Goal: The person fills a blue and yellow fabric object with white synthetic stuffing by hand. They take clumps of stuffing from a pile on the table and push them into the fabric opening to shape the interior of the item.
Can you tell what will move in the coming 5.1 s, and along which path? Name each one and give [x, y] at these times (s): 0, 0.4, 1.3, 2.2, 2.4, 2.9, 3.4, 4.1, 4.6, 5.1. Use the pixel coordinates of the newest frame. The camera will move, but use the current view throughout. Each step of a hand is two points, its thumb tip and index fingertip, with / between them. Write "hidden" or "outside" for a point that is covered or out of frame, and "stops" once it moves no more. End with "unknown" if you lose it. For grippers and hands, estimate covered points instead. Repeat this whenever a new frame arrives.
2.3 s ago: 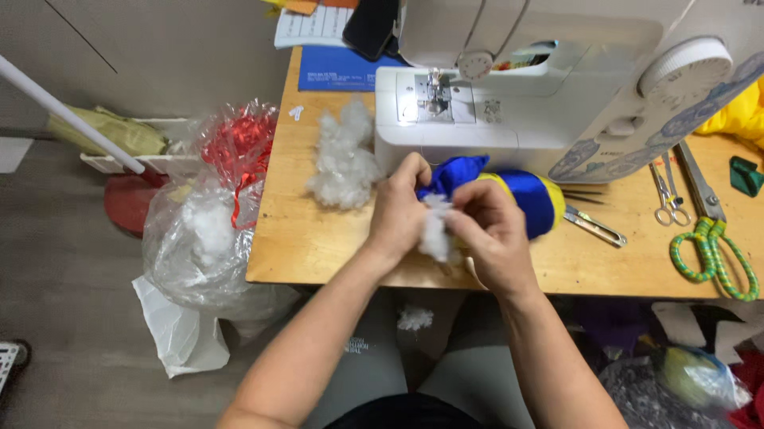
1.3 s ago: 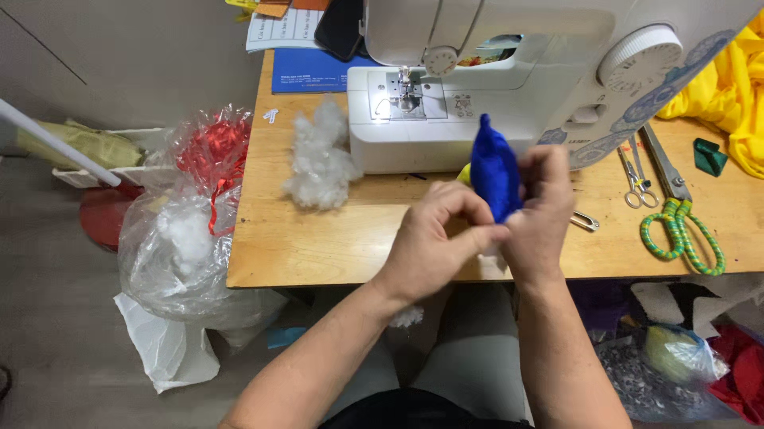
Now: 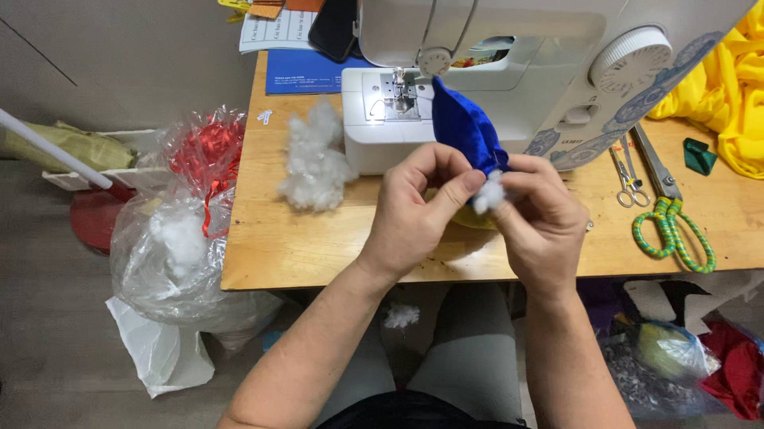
blue and yellow fabric fish toy: [472, 155] [483, 167] [476, 185] [482, 213] [483, 209] [494, 216] [462, 190] [457, 185] [448, 193] [439, 191]
small tuft of white stuffing: [488, 193] [515, 193] hidden hidden hidden hidden hidden hidden hidden hidden
left hand: [484, 176]/[475, 177] [503, 207]/[489, 208] [500, 242]/[493, 241] [487, 194]/[480, 164] [478, 184]/[467, 169] [505, 207]/[489, 187] [447, 131]/[445, 133] [429, 109]/[431, 102] [434, 116]/[428, 118] [394, 102]/[402, 89]
right hand: [484, 194]/[491, 185] [504, 170]/[528, 157] [460, 200]/[468, 158] [489, 193]/[502, 176] [479, 196]/[485, 166] [496, 187]/[512, 179] [500, 176]/[524, 177] [500, 176]/[509, 140] [443, 223]/[451, 180] [507, 175]/[502, 158]

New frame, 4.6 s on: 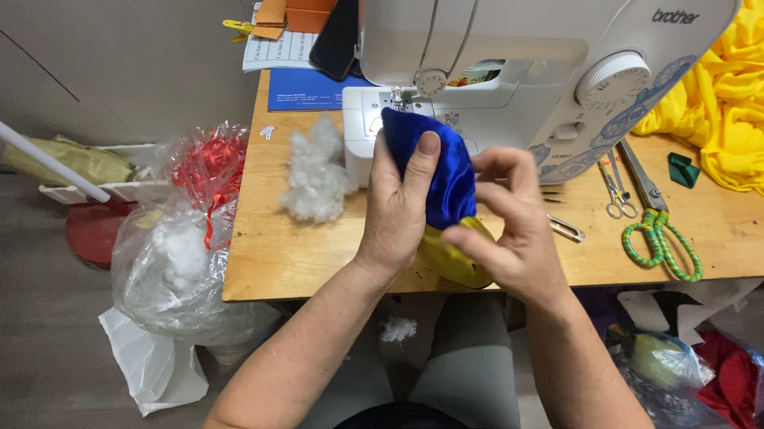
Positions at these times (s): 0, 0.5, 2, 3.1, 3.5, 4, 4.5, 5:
blue and yellow fabric fish toy: [446, 205] [437, 204] [453, 182] [532, 182] [509, 192] [493, 176] [417, 203] [428, 206]
clump of white stuffing: [316, 174] [316, 174] [316, 174] [316, 174] [316, 174] [295, 160] [365, 218] [361, 258]
left hand: [432, 134]/[427, 136] [394, 120]/[401, 108] [456, 116]/[445, 120] [484, 265]/[481, 143] [452, 265]/[447, 169] [300, 180]/[288, 155] [358, 210]/[365, 196] [318, 184]/[344, 156]
right hand: [441, 233]/[448, 193] [501, 188]/[496, 172] [494, 217]/[496, 179] [542, 193]/[531, 155] [573, 201]/[577, 181] [523, 179]/[543, 145] [417, 179]/[418, 165] [370, 192]/[381, 184]

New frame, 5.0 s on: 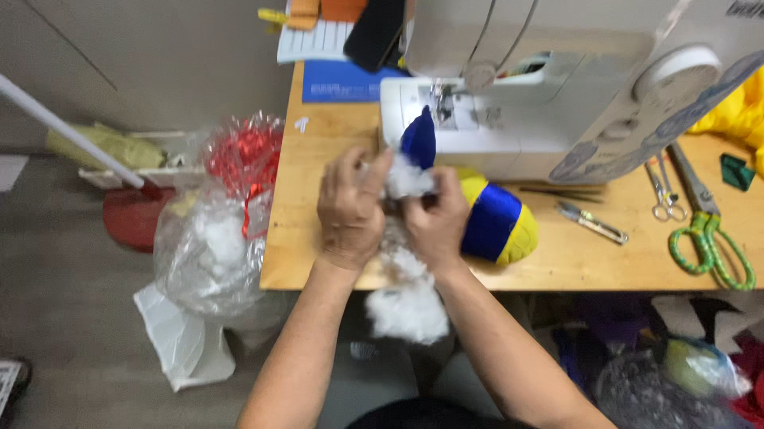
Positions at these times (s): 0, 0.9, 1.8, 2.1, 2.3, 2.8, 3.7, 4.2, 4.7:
blue and yellow fabric fish toy: [470, 205] [475, 200] [488, 202] [487, 199] [483, 197] [490, 194] [486, 190] [496, 191] [496, 188]
clump of white stuffing: [403, 256] [395, 326] [423, 227] [421, 221] [420, 221] [420, 210] [430, 226] [430, 221] [434, 226]
left hand: [360, 179]/[389, 152] [386, 346]/[393, 338] [430, 228]/[406, 190] [419, 220]/[409, 201] [441, 206]/[415, 200] [428, 212]/[416, 169] [427, 215]/[419, 184] [432, 212]/[419, 169] [420, 210]/[413, 190]
right hand: [410, 188]/[422, 181] [417, 197]/[424, 190] [433, 224]/[430, 210] [443, 215]/[440, 216] [437, 215]/[436, 215] [445, 207]/[445, 209] [448, 213]/[447, 214] [456, 204]/[455, 207] [458, 211]/[458, 213]

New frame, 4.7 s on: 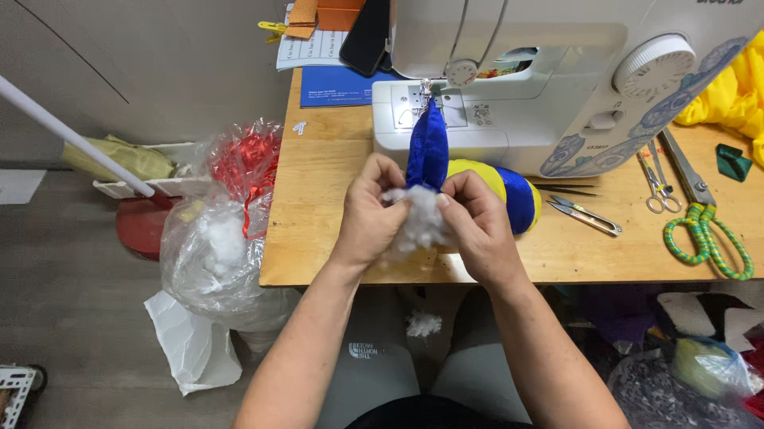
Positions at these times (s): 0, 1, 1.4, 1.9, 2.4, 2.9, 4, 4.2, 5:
blue and yellow fabric fish toy: [477, 179] [468, 187] [462, 192] [475, 184] [460, 188] [464, 184] [422, 166] [427, 168] [445, 199]
clump of white stuffing: [419, 217] [403, 215] [400, 218] [419, 212] [384, 207] [400, 211] [419, 199] [423, 196] hidden
left hand: [407, 203]/[400, 184] [408, 218]/[397, 176] [410, 214]/[389, 196] [410, 221]/[419, 182] [388, 204]/[379, 180] [397, 235]/[406, 219] [403, 203]/[422, 194] [414, 208]/[405, 190] [395, 202]/[397, 190]
right hand: [441, 201]/[442, 203] [426, 210]/[426, 213] [411, 217]/[415, 222] [430, 198]/[431, 202] [408, 215]/[409, 219] [420, 202]/[420, 209] [445, 188]/[441, 197] [450, 186]/[449, 192] [384, 240]/[393, 244]

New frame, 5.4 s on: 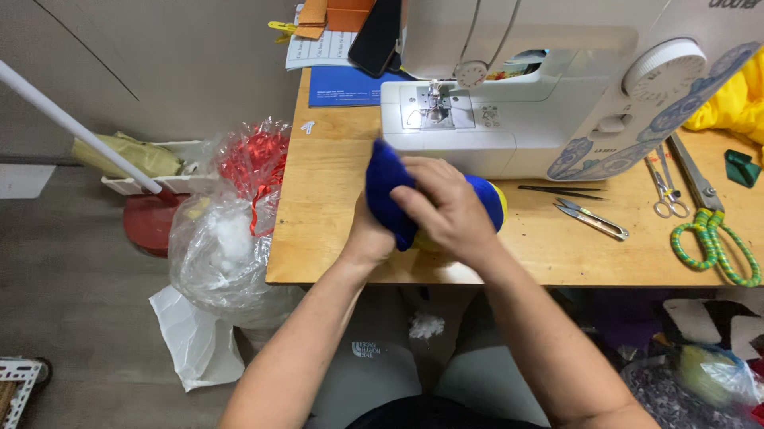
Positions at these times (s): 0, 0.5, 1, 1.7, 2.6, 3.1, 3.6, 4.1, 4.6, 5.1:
blue and yellow fabric fish toy: [432, 203] [435, 202] [443, 201] [462, 191] [461, 195] [463, 196] [472, 193] [476, 192] [472, 194] [485, 192]
large clump of white stuffing: [229, 237] [229, 237] [229, 237] [229, 237] [229, 237] [232, 241] [235, 244] [237, 247] [167, 226] [279, 197]
left hand: [416, 213]/[414, 207] [407, 202]/[401, 191] [396, 212]/[389, 196] [399, 208]/[394, 194] [291, 226]/[290, 214] [261, 260]/[265, 246] [274, 236]/[271, 232] [236, 277]/[232, 265] [137, 256]/[122, 246] [240, 218]/[201, 215]
right hand: [397, 190]/[392, 177] [425, 218]/[434, 172] [421, 223]/[424, 189] [415, 203]/[423, 205] [425, 202]/[420, 193] [424, 210]/[422, 198] [425, 212]/[428, 197] [432, 204]/[431, 195] [429, 206]/[430, 205] [452, 186]/[450, 183]

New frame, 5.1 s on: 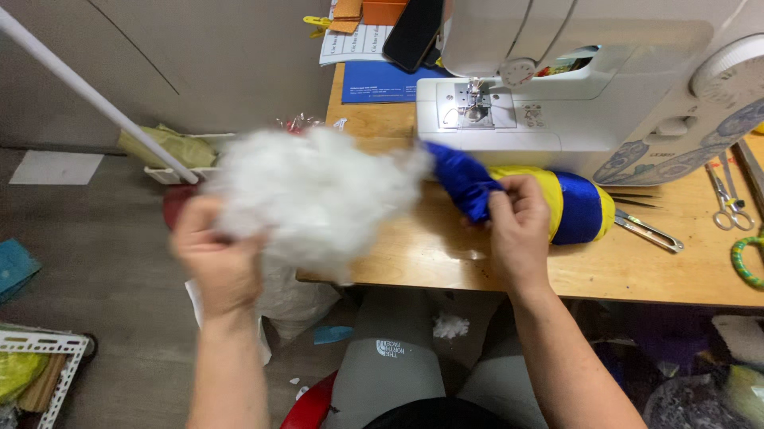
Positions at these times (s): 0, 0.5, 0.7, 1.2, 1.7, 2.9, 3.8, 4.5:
blue and yellow fabric fish toy: [525, 198] [518, 178] [481, 188] [482, 197] [501, 189] [537, 192] [534, 187] [544, 181]
large clump of white stuffing: [313, 197] [384, 197] [387, 202] [363, 178] [394, 192] [422, 198] [381, 187] [381, 187]
medium wad of white stuffing: hidden hidden hidden [265, 145] [401, 86] stops
left hand: [274, 216]/[238, 212] [386, 251]/[353, 146] [375, 230]/[389, 173] [261, 138]/[260, 119] [401, 85]/[390, 69] [396, 218]/[393, 194] [464, 181]/[469, 185] [480, 180]/[483, 185]
right hand: [490, 190]/[488, 187] [495, 176]/[502, 173] [442, 182]/[446, 177] [439, 191]/[440, 187] [460, 184]/[462, 181] [496, 189]/[507, 179] [479, 203]/[497, 189] [513, 200]/[517, 196]

